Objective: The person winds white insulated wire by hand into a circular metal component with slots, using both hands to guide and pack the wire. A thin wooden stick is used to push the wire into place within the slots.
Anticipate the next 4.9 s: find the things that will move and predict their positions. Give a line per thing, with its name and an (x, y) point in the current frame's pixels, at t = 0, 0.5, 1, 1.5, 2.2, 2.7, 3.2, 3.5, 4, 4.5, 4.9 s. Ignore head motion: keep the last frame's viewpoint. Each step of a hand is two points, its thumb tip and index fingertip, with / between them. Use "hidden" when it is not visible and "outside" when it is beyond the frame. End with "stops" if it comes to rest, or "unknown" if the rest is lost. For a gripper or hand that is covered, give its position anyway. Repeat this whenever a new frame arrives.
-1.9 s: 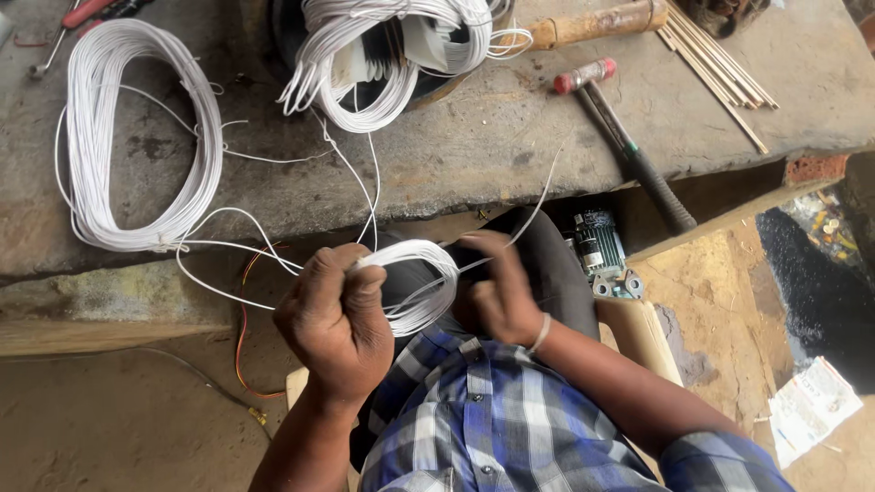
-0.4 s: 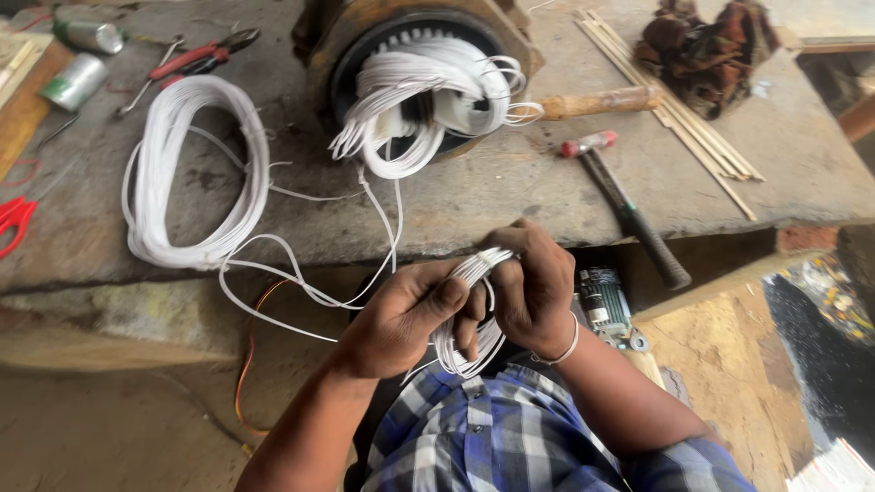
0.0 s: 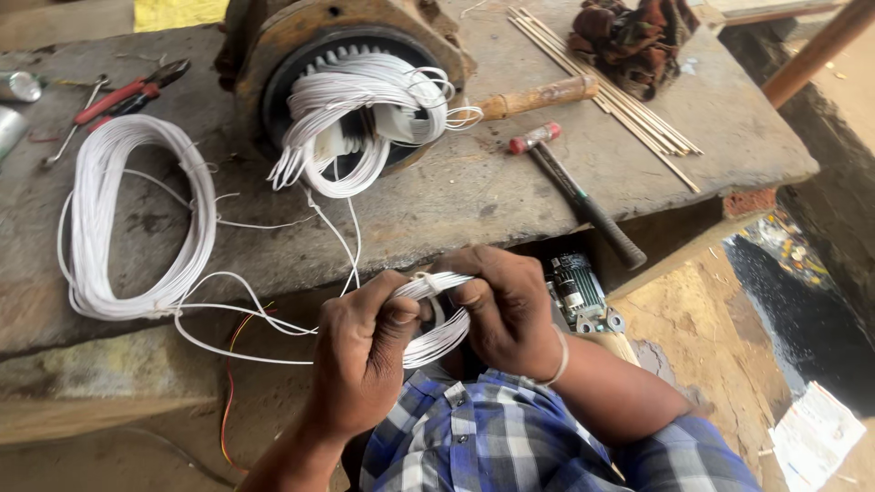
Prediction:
white insulated wire coil: (427, 317) (455, 283) (477, 265) (458, 255) (461, 301) (440, 331) (432, 357) (424, 354) (409, 358) (396, 331) (389, 310)
left hand: (418, 299)/(429, 306) (430, 290)/(438, 292) (436, 280)/(432, 302) (416, 281)/(413, 312) (414, 348)/(461, 339) (421, 350)/(452, 350) (396, 381)/(439, 365) (397, 373)/(431, 360) (373, 375)/(397, 350) (335, 329)/(349, 305) (341, 312)/(364, 296)
right hand: (466, 283)/(447, 273) (517, 242)/(483, 251) (550, 222)/(516, 228) (547, 196)/(513, 203) (517, 213)/(493, 224) (488, 314)/(458, 310) (486, 342)/(455, 341) (471, 346)/(441, 336) (459, 340)/(432, 351) (445, 314)/(437, 338) (448, 303)/(433, 287)

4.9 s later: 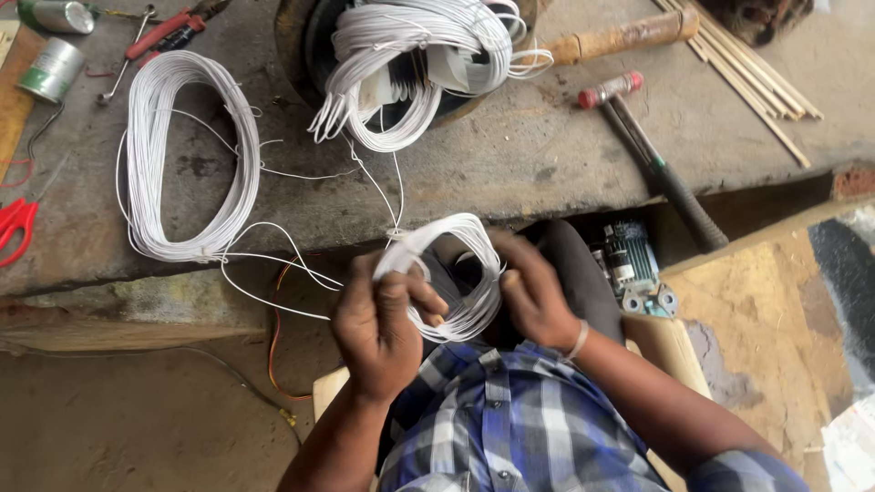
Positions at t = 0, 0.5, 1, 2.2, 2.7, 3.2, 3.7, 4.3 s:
white insulated wire coil: (440, 276) (465, 307) (480, 380) (468, 274) (475, 226) (498, 243) (476, 230) (464, 199)
left hand: (394, 278)/(417, 262) (427, 294)/(450, 296) (432, 374)/(458, 384) (411, 285)/(452, 297) (420, 152)/(446, 137) (453, 201)/(453, 138) (421, 200)/(418, 163) (409, 158)/(405, 126)
right hand: (502, 271)/(486, 253) (507, 282)/(500, 271) (542, 386)/(527, 389) (605, 227)/(636, 171) (509, 208)/(516, 142) (526, 205)/(518, 158) (506, 181)/(487, 135) (496, 147)/(477, 95)

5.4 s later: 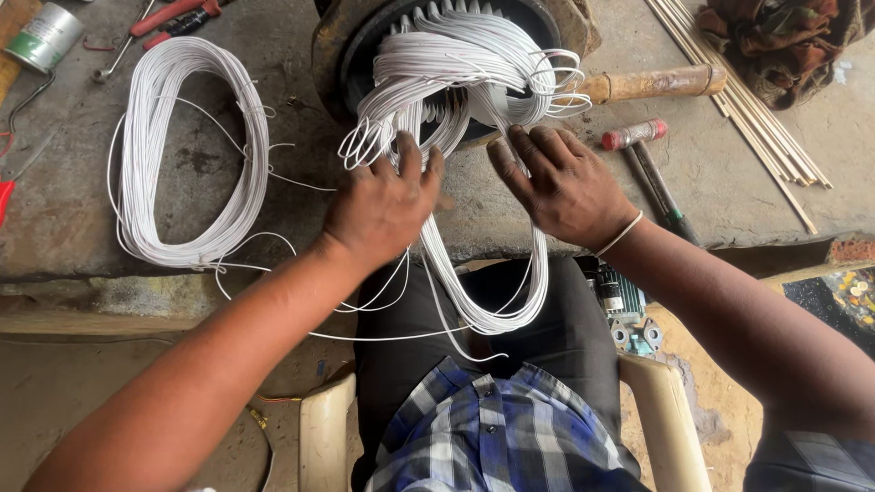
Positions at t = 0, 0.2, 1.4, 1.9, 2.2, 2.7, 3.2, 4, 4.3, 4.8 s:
white insulated wire coil: (479, 225) (479, 222) (476, 215) (476, 208) (476, 209) (476, 207) (481, 209) (478, 205) (474, 198) (471, 191)
left hand: (435, 192)/(427, 142) (420, 184)/(421, 137) (397, 172)/(445, 132) (410, 170)/(415, 126) (414, 196)/(405, 158) (402, 173)/(430, 130) (404, 192)/(412, 157) (420, 192)/(409, 161) (420, 180)/(413, 144) (421, 178)/(411, 143)
right hand: (515, 175)/(495, 139) (505, 171)/(492, 142) (502, 178)/(485, 153) (505, 167)/(488, 151) (500, 188)/(479, 152) (495, 192)/(482, 144) (502, 167)/(509, 155) (505, 174)/(505, 119) (507, 157)/(503, 124) (502, 182)/(511, 133)

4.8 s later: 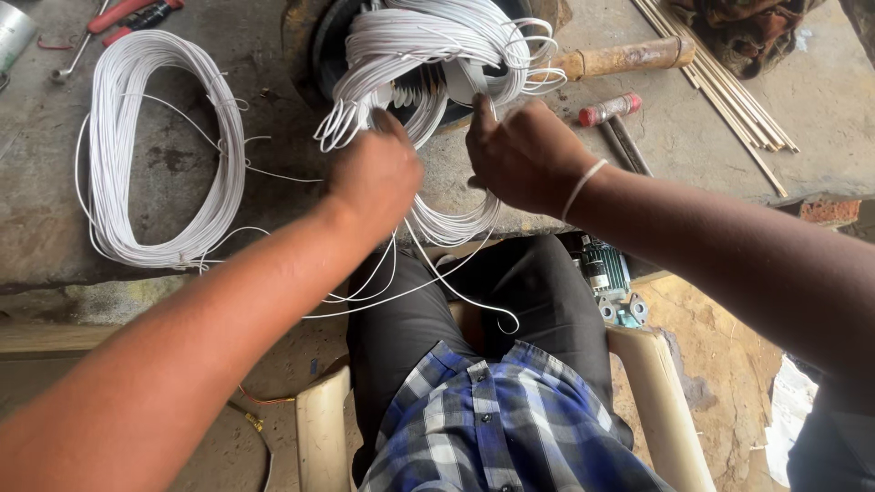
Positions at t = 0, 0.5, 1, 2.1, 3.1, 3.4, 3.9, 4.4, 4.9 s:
white insulated wire coil: (451, 175) (447, 167) (452, 146) (444, 143) (437, 109) (438, 108) (427, 115) stops
left hand: (400, 165)/(388, 131) (404, 171)/(391, 134) (418, 159)/(394, 143) (423, 168)/(411, 138) (411, 142)/(404, 114) (413, 149)/(398, 132) (418, 236)/(447, 217) (430, 202)/(433, 181) (425, 207)/(431, 186)
right hand: (481, 164)/(487, 115) (476, 141)/(494, 125) (484, 140)/(492, 113) (468, 159)/(483, 139) (459, 132)/(456, 118) (458, 144)/(454, 131) (467, 310)/(462, 279) (437, 266)/(427, 217) (465, 215)/(454, 182)

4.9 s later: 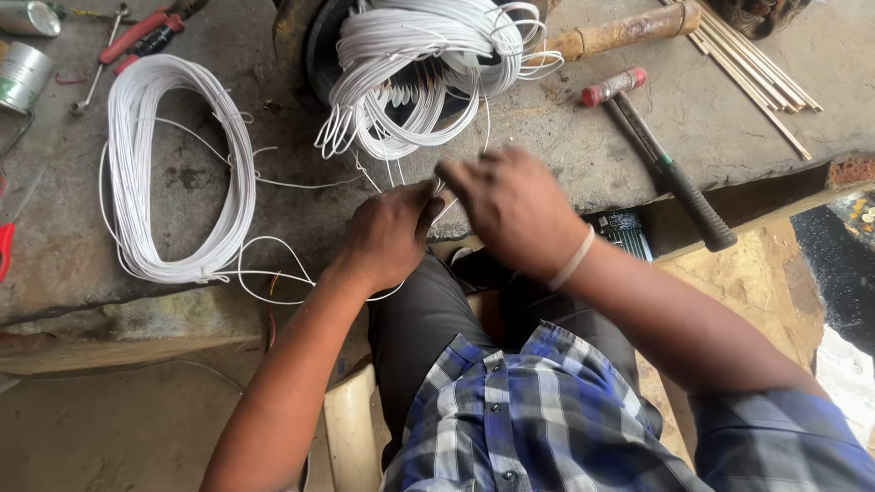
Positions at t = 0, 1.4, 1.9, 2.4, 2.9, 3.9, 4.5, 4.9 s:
thin wooden stick: (757, 105) (808, 42) (788, 16) (825, 65) (569, 255) (569, 257) (518, 278) (509, 271)
thin wooden stick: hidden hidden hidden (721, 112) (527, 269) (521, 282) (503, 266) (512, 272)
left hand: (431, 202)/(436, 181) (384, 213)/(378, 208) (366, 271)/(354, 261) (449, 290)/(449, 274) (518, 275)/(511, 249) (524, 280)/(523, 269) (496, 257)/(500, 235) (499, 249)/(497, 223)
right hand: (471, 206)/(458, 174) (797, 108)/(797, 100) (705, 50)/(717, 50) (731, 144)/(724, 151) (543, 295)/(539, 291) (534, 298)/(532, 301) (546, 314)/(534, 277) (531, 296)/(520, 256)

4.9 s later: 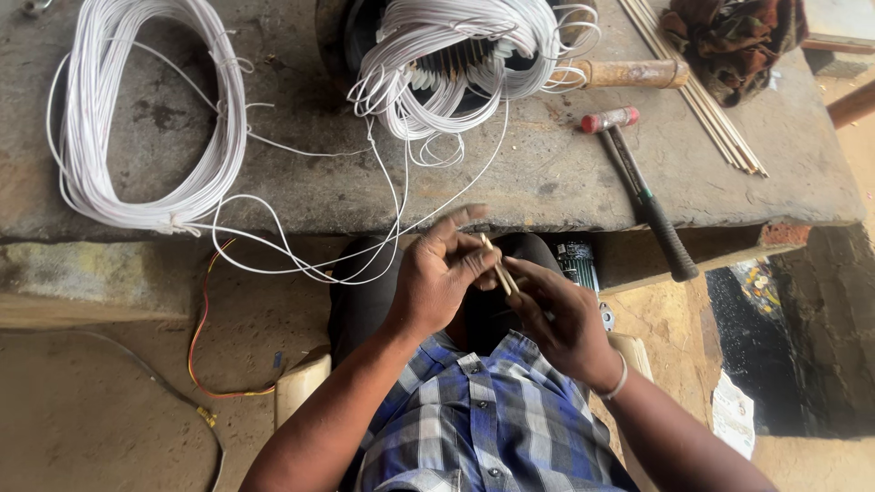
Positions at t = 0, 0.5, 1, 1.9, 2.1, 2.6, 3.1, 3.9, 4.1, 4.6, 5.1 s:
thin wooden stick: (503, 271) (509, 202) (508, 65) hidden hidden hidden hidden hidden hidden (506, 88) (509, 68)
thin wooden stick: (499, 275) (490, 175) (482, 128) hidden hidden hidden hidden hidden hidden (483, 112) (482, 110)
left hand: (491, 250)/(491, 226) (504, 185)/(502, 163) (481, 154)/(488, 104) (478, 159)/(479, 111) (475, 156)/(478, 114) (478, 157)/(480, 160) (480, 159)/(479, 146) (484, 153)/(480, 149) (482, 152)/(485, 117) (476, 151)/(480, 118) (472, 153)/(477, 120)
right hand: (513, 301)/(508, 261) (512, 232)/(514, 191) (520, 100)/(509, 70) (527, 92)/(530, 88) (523, 82)/(514, 74) (521, 78)/(517, 69) (530, 94)/(539, 90) (519, 91)/(518, 66) (530, 97)/(520, 59) (525, 150)/(516, 122) (522, 94)/(521, 71)

